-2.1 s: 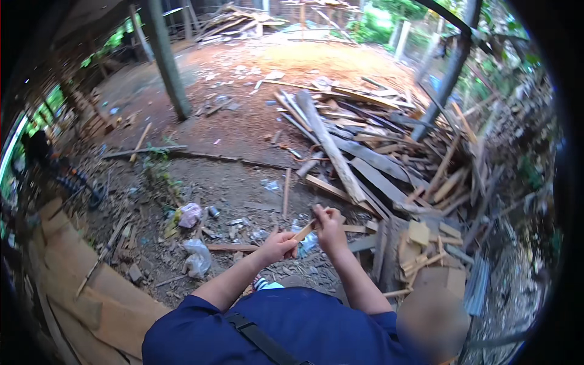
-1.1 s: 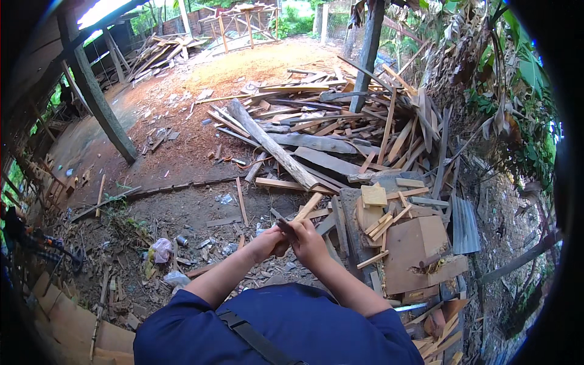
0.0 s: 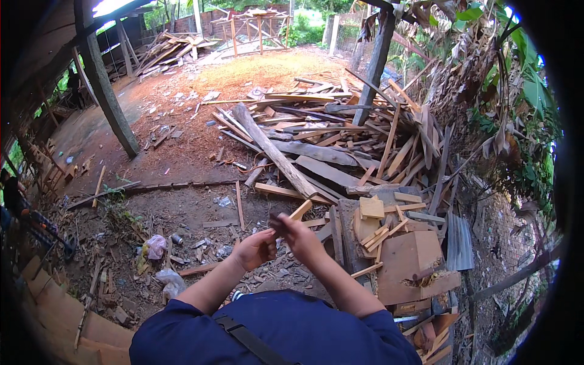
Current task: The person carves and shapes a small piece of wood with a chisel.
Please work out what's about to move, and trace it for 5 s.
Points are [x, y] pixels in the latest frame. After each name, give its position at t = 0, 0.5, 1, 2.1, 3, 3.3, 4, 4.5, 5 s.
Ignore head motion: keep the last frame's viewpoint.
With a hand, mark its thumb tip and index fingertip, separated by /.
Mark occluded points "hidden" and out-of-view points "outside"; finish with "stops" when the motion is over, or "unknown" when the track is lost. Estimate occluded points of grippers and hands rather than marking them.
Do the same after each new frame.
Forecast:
light wooden stick: [294, 216] [282, 225] [277, 208] [281, 226] [278, 214] [259, 213] [285, 233] [275, 255] [373, 259]
folded dark brown sandpaper: [277, 224] [300, 204] [317, 195] [312, 195] [268, 222] [304, 196] [306, 205] [296, 245] [365, 270]
left hand: [271, 233]/[279, 233] [272, 237]/[282, 225] [274, 237]/[279, 232] [269, 247]/[271, 244] [267, 244]/[269, 238] [254, 239]/[257, 234] [275, 252]/[280, 245] [263, 254]/[264, 260] [266, 226]/[267, 229]
right hand: [286, 231]/[286, 213] [298, 215]/[300, 197] [316, 206]/[322, 187] [310, 207]/[314, 189] [283, 228]/[277, 211] [302, 208]/[306, 190] [315, 222]/[311, 204] [292, 261]/[291, 255] [362, 263]/[361, 266]

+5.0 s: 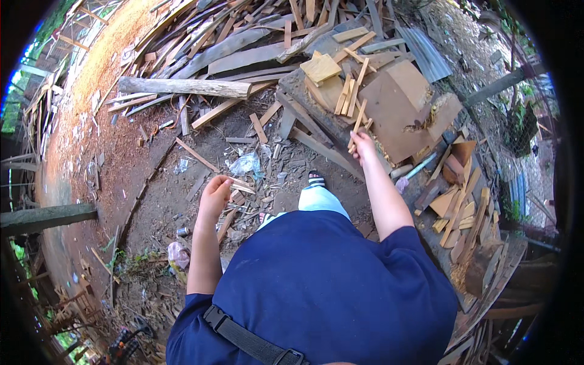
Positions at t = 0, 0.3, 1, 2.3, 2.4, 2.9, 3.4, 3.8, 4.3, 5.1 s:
light wooden stick: [359, 120] [356, 91] [356, 91] [356, 91] [356, 91] [356, 91] [356, 91] [356, 91] hidden hidden
folded dark brown sandpaper: [358, 137] [371, 100] [352, 96] [233, 138] [237, 136] [220, 149] [218, 193] [230, 118] [213, 183] [183, 189]
light wooden stick: [349, 97] [349, 97] [349, 97] [209, 147] [203, 155] [230, 168] [230, 149] [223, 155] [221, 163] [207, 180]
left hand: [229, 181]/[233, 182] [250, 174]/[253, 174] [252, 187]/[255, 186] [227, 179]/[233, 173] [218, 187]/[224, 181] [230, 197]/[232, 187] [230, 200]/[232, 189] [211, 200]/[209, 183] [218, 197]/[217, 186] [210, 236]/[193, 210]
right hand: [350, 131]/[351, 135] [354, 104]/[359, 102] [347, 109]/[351, 109] [243, 161]/[231, 145] [242, 153]/[232, 129] [233, 160]/[221, 146] [238, 186]/[219, 181] [242, 138]/[235, 113] [233, 186]/[207, 175] [197, 193]/[179, 192]

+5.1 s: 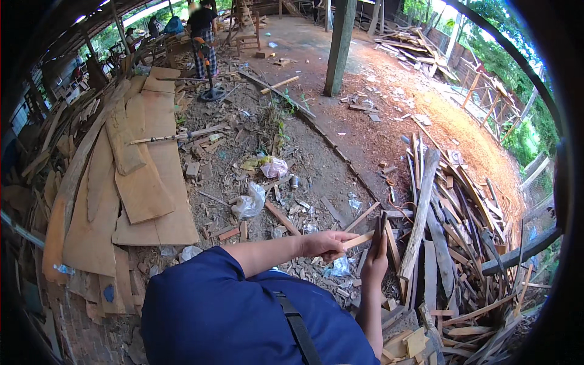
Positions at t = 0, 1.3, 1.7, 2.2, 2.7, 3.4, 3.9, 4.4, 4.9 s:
folded dark brown sandpaper: [380, 234] [329, 209] [309, 165] [273, 162] [268, 144] [258, 149] [300, 123] [295, 146] [320, 179]
light wooden stick: [359, 240] [337, 200] [294, 177] [284, 161] [266, 155] [273, 150] [276, 147] [282, 153] [331, 176]
left hand: [345, 250]/[361, 237] [325, 220]/[332, 218] [285, 182]/[306, 177] [268, 175]/[287, 169] [252, 168]/[272, 161] [253, 168]/[272, 162] [249, 166]/[270, 154] [261, 171]/[273, 168] [306, 176]/[312, 185]
right hand: [373, 245]/[377, 229] [330, 225]/[331, 204] [309, 181]/[309, 161] [281, 178]/[277, 160] [275, 158]/[269, 141] [272, 165]/[262, 144] [299, 140]/[299, 124] [296, 159]/[300, 151] [323, 190]/[319, 185]

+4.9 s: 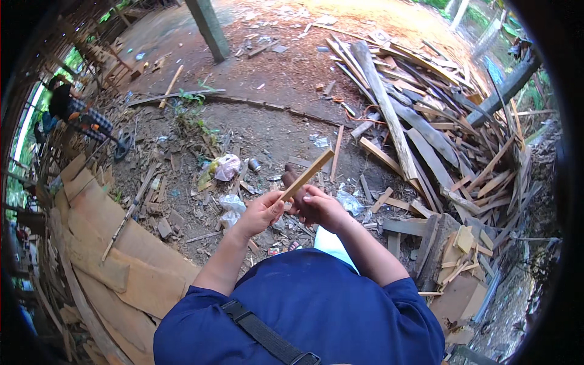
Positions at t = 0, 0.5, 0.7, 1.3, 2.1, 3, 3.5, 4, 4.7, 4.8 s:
folded dark brown sandpaper: [294, 184] [379, 134] [404, 131] [397, 121] [390, 37] [388, 49] [371, 43] [390, 36] [367, 25] [386, 25]
light wooden stick: [306, 176] [365, 143] [389, 140] [412, 120] [372, 50] [374, 48] [384, 40] [374, 38] [380, 28] [370, 30]
left hand: [282, 201]/[292, 199] [347, 156]/[347, 158] [371, 151]/[369, 158] [393, 122]/[388, 133] [357, 51]/[354, 62] [365, 49]/[360, 54] [365, 43]/[359, 47] [364, 39]/[357, 43] [360, 31]/[355, 37] [359, 32]/[354, 37]
right hand: [307, 196]/[297, 189] [389, 142]/[381, 136] [410, 138]/[402, 134] [406, 122]/[398, 128] [391, 40]/[382, 41] [380, 54]/[386, 48] [371, 49]/[376, 42] [382, 42]/[386, 35] [373, 31]/[376, 23] [381, 31]/[385, 23]

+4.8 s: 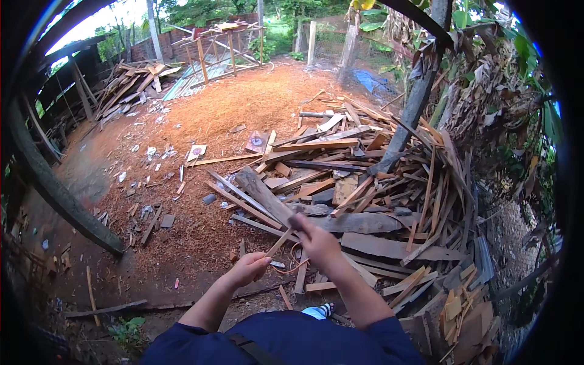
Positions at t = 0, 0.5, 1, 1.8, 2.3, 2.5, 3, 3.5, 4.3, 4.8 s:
folded dark brown sandpaper: [298, 222] [295, 228] [340, 250] [393, 315] outside outside outside outside hidden hidden
light wooden stick: [280, 242] [276, 237] [298, 239] [390, 307] [415, 358] outside outside outside outside [478, 364]
left hand: [269, 259]/[266, 269] [264, 254]/[260, 265] [284, 261]/[287, 272] [370, 316]/[368, 313] [406, 359]/[406, 355] outside outside outside outside outside/[486, 361]
right hand: [297, 240]/[295, 218] [297, 245]/[296, 225] [340, 255]/[342, 245] [384, 321]/[392, 314] outside outside outside outside outside/[466, 364] [468, 363]/[470, 357]

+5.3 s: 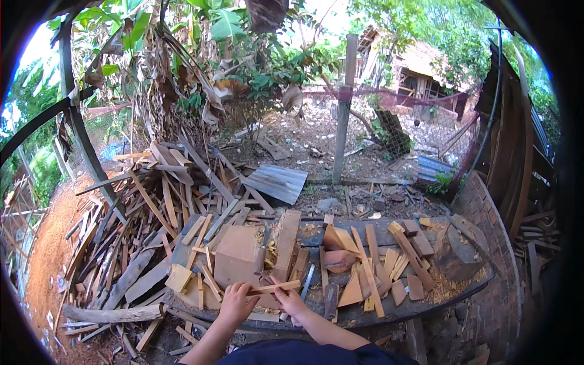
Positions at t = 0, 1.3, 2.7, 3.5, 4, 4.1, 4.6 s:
folded dark brown sandpaper: [269, 283] [285, 262] [279, 265] [318, 318] [319, 325] [320, 325] [278, 318]
light wooden stick: [274, 288] [268, 278] [250, 280] [211, 307] [202, 298] [202, 290] [207, 301]
left hand: [257, 299]/[250, 288] [259, 290]/[262, 296] [246, 289]/[255, 280] [220, 314]/[222, 315] [210, 302]/[206, 300] [208, 303]/[201, 301] [207, 311]/[209, 315]
right hand: [275, 288]/[272, 279] [291, 275]/[287, 260] [284, 278]/[285, 261] [315, 323]/[317, 322] [318, 331]/[320, 328] [318, 331]/[320, 328] [276, 326]/[279, 320]

